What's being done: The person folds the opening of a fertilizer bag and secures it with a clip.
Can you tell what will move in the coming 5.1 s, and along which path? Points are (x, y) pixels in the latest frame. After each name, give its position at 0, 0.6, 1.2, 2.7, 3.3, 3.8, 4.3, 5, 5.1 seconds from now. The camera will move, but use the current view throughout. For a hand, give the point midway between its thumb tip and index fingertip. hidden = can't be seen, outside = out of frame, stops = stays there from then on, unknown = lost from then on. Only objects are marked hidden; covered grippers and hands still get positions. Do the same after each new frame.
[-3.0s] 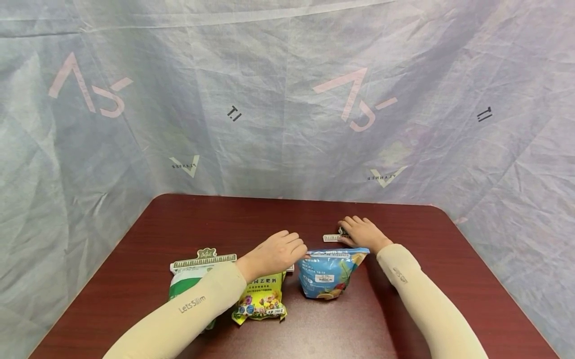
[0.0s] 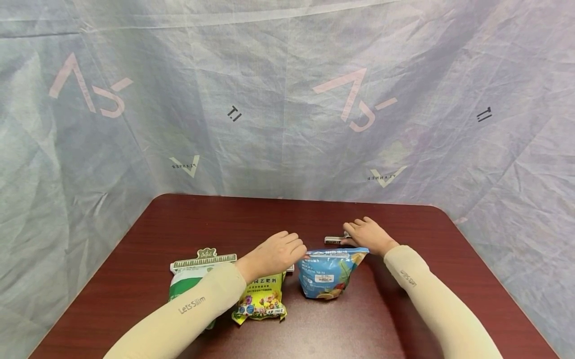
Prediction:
white piano-key pattern clip: (343, 238) (346, 236) (347, 226) (346, 233) (345, 237) (338, 248) (333, 252) (327, 255) (326, 255)
right hand: (346, 238) (348, 237) (349, 228) (346, 235) (347, 239) (344, 250) (339, 257) (331, 260) (330, 260)

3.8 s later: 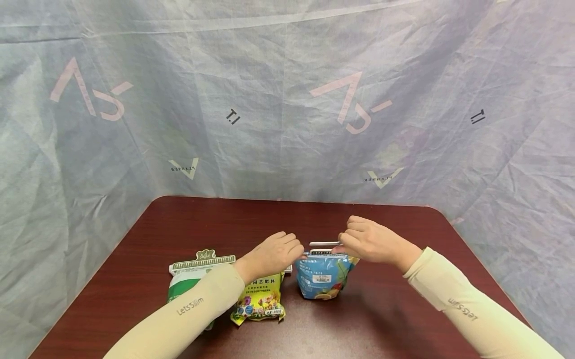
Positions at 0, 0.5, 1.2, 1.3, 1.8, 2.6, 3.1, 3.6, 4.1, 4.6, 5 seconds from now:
white piano-key pattern clip: (335, 247) (330, 252) (324, 254) (323, 254) (318, 253) (317, 253) (318, 254) (323, 253) (330, 251) stops
right hand: (341, 250) (336, 256) (328, 259) (327, 259) (323, 257) (318, 257) (319, 257) (322, 256) (336, 248) (349, 250) (353, 253)

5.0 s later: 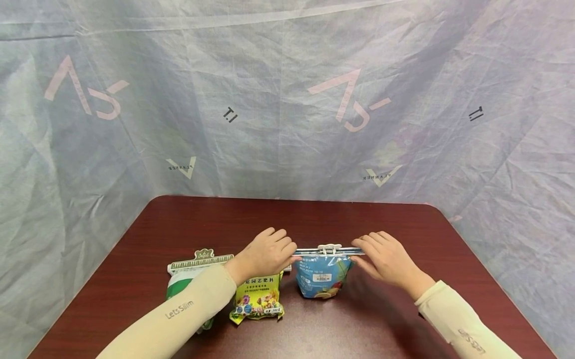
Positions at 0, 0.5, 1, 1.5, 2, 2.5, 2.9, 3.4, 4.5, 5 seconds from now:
blue fertilizer bag with fruit print: (323, 275) (322, 275) (323, 276) (323, 276) (323, 275) (323, 275) (323, 275) (324, 280) (329, 291) (329, 292)

